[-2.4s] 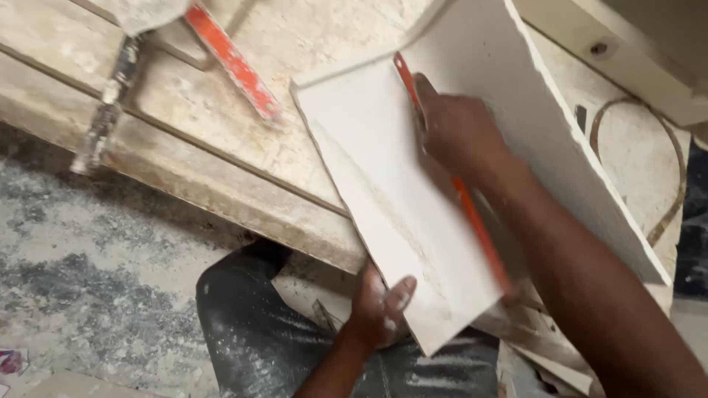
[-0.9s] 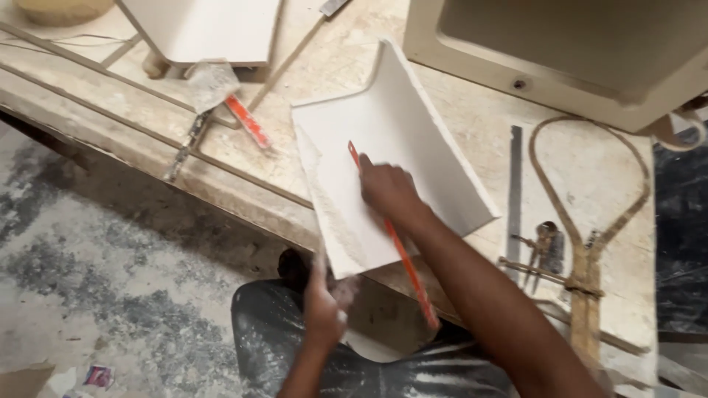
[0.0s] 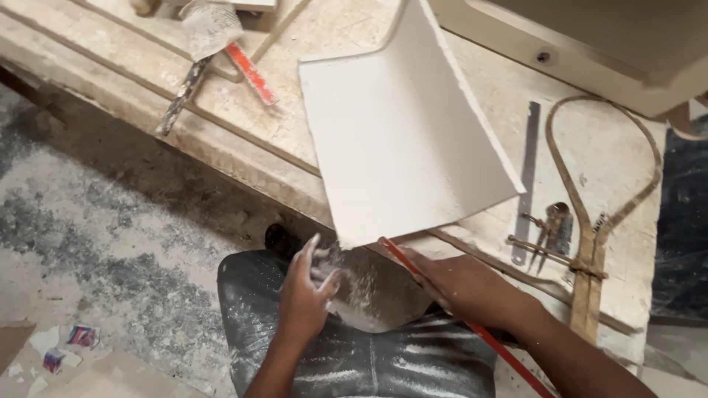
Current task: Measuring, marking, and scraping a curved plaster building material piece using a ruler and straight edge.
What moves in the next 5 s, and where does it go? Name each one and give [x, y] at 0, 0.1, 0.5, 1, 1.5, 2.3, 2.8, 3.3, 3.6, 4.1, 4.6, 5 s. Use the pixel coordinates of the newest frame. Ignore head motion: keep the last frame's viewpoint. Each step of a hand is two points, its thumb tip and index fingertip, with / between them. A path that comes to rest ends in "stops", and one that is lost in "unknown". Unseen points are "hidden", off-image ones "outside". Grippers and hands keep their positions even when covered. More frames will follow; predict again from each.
curved white plaster piece: [404, 133] [404, 133] [404, 133] [393, 143] [369, 146] [398, 172] [401, 176] [387, 171] [388, 178] [394, 159] [384, 153] [383, 150]
long orange hacksaw blade: [470, 323] [470, 325] [432, 310] [368, 223] [384, 152] [402, 182] [416, 194] [410, 198] [410, 190] [415, 178] [417, 213] [413, 170]
left hand: [346, 272]/[320, 231] [341, 289]/[320, 258] [438, 315]/[438, 300] [375, 169]/[360, 150] [376, 113]/[363, 93] [403, 138]/[399, 121] [421, 147]/[418, 135] [417, 154]/[414, 127] [412, 139]/[411, 120] [419, 121]/[415, 112] [421, 156]/[416, 138] [414, 117]/[412, 112]
right hand: [416, 285]/[399, 246] [433, 291]/[416, 247] [432, 274]/[438, 228] [502, 188]/[478, 179] [438, 153]/[418, 147] [437, 145]/[419, 137] [433, 150]/[418, 143] [453, 128]/[443, 113] [470, 157]/[447, 150] [429, 247]/[469, 192] [439, 257]/[475, 183] [435, 261]/[468, 184]

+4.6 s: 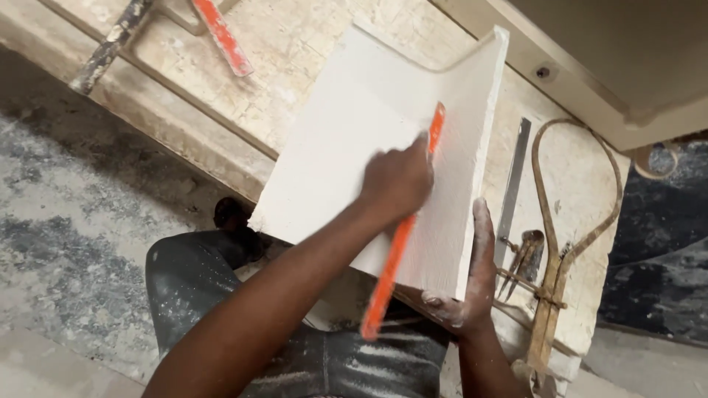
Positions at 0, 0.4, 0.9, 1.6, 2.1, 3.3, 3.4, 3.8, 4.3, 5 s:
curved white plaster piece: [398, 160] [396, 154] [397, 152] [416, 163] [393, 153] [387, 144] [389, 148] [384, 147] [378, 153] [375, 158]
long orange hacksaw blade: [405, 221] [408, 171] [405, 226] [394, 243] [386, 196] [397, 194] [398, 218] [384, 193] [371, 194] [372, 180]
left hand: [424, 160]/[421, 137] [422, 112]/[419, 105] [421, 171]/[419, 142] [419, 188]/[412, 152] [397, 160]/[394, 129] [405, 167]/[404, 131] [404, 189]/[403, 152] [394, 161]/[393, 127] [377, 169]/[374, 131] [382, 153]/[379, 118]
right hand: [434, 291]/[484, 208] [426, 290]/[477, 207] [440, 286]/[487, 186] [442, 295]/[484, 183] [442, 294]/[479, 185] [446, 287]/[476, 184] [441, 291]/[477, 188] [438, 287]/[473, 187] [438, 289]/[471, 188] [429, 277]/[465, 183]

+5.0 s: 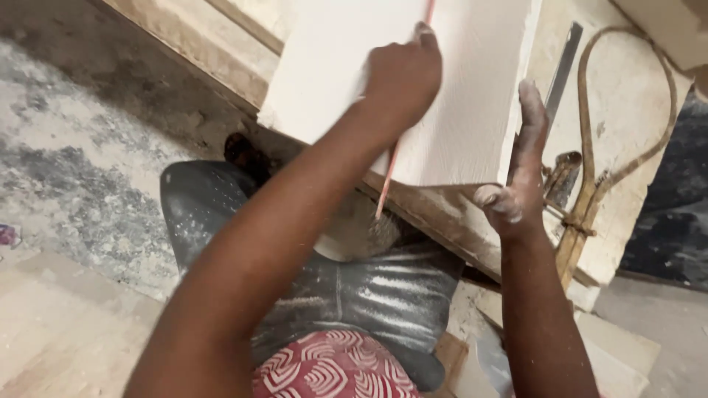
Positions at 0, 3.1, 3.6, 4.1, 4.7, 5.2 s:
curved white plaster piece: [420, 55] [478, 122] [480, 120] [469, 109] [435, 84] [431, 83]
long orange hacksaw blade: [406, 99] [422, 165] [419, 157] [421, 163] [426, 160] [428, 160]
left hand: [420, 65]/[419, 19] [438, 100]/[445, 95] [438, 95]/[435, 103] [435, 97]/[441, 103] [438, 101]/[441, 65] [435, 107]/[442, 68]
right hand: [479, 197]/[528, 89] [527, 189]/[540, 96] [514, 189]/[529, 97] [519, 175]/[550, 93] [526, 200]/[572, 99] [520, 210]/[577, 105]

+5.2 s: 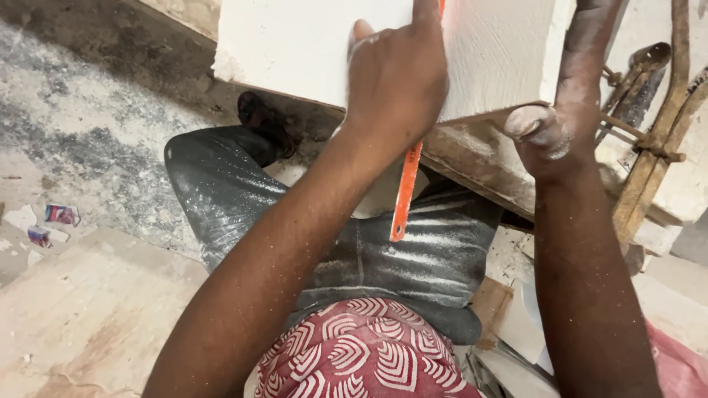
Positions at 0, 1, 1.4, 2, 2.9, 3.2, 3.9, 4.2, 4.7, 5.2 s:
curved white plaster piece: [404, 17] [402, 18] [404, 22] [427, 12] [619, 2] outside outside outside outside [577, 4]
long orange hacksaw blade: [423, 111] [418, 109] [426, 123] [414, 118] [518, 79] [547, 86] [475, 98] [442, 82] [474, 123] [460, 145]
left hand: [420, 47]/outside [418, 52]/[415, 7] [422, 51]/[415, 4] [421, 68]/[419, 2] outside outside outside outside outside outside
right hand: [531, 147]/outside [511, 151]/[573, 6] [515, 158]/[568, 9] [557, 149]/[592, 4] [601, 107]/[701, 17] [587, 126]/outside [485, 54]/[482, 34] [427, 96]/[444, 92] [486, 53]/[492, 46] [453, 90]/[455, 82]

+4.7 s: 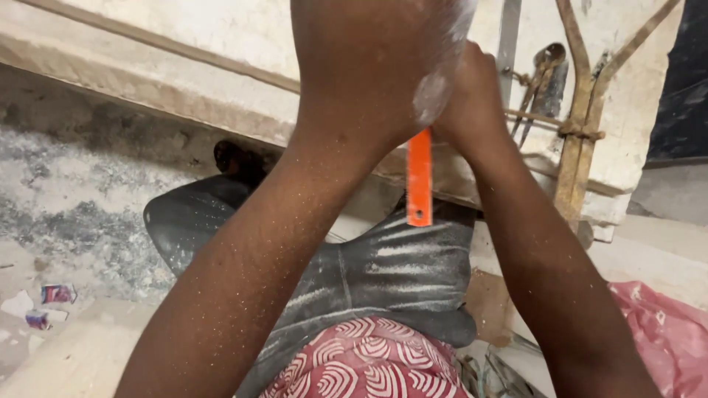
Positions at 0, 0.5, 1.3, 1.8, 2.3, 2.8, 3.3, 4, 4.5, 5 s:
curved white plaster piece: [473, 22] [458, 44] [465, 48] [462, 33] [476, 23] [449, 35] [458, 39] [418, 75] [465, 58] [466, 45]
long orange hacksaw blade: [418, 138] [408, 162] [401, 178] [404, 132] [416, 121] [398, 131] [397, 142] [412, 124] [399, 157] [397, 136]
left hand: [372, 24]/[349, 12] [388, 32]/[360, 9] [448, 17]/[419, 4] [431, 22]/[411, 33] [425, 52]/[414, 37] [428, 54]/[426, 15] [417, 36]/[429, 7] [435, 61]/[426, 23] [473, 73]/[445, 19] [435, 33]/[413, 13]
right hand: [414, 75]/[418, 67] [390, 114]/[391, 106] [378, 104]/[381, 97] [394, 76]/[396, 33] [424, 74]/[419, 42] [404, 91]/[394, 57] [393, 118]/[391, 54] [413, 71]/[398, 44] [407, 116]/[405, 56] [389, 93]/[395, 64]

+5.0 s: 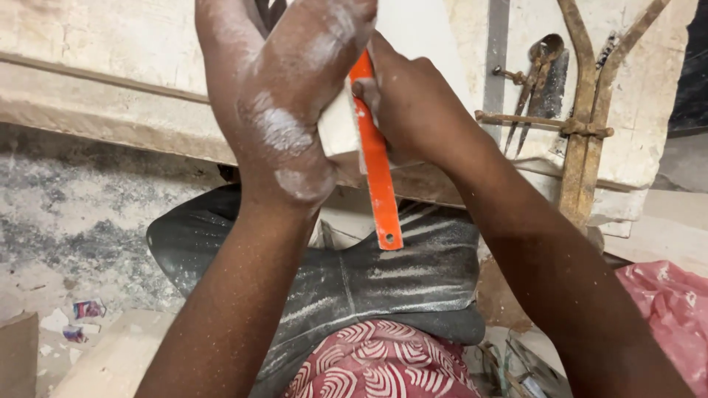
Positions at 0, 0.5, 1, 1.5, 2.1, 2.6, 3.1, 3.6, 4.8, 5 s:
curved white plaster piece: [398, 28] [374, 31] [358, 31] [365, 26] [376, 31] [385, 45] [343, 19] outside [307, 9] [307, 19]
long orange hacksaw blade: [370, 127] [363, 54] [356, 106] [355, 121] [363, 114] [375, 143] [348, 116] [336, 29] [369, 145] [382, 63]
left hand: [357, 19]/outside [355, 34]/[359, 29] [329, 34]/[323, 15] [324, 25]/[306, 7] [329, 46]/[336, 16] [366, 30]/outside [323, 80]/[332, 2] [330, 71]/outside [283, 65]/outside [276, 80]/outside
right hand: [354, 82]/[358, 50] [350, 14]/outside [351, 105]/[344, 52] [348, 108]/[349, 45] [375, 116]/[365, 56] [368, 119]/[357, 47] [346, 98]/[335, 61] outside [353, 83]/[354, 31] outside

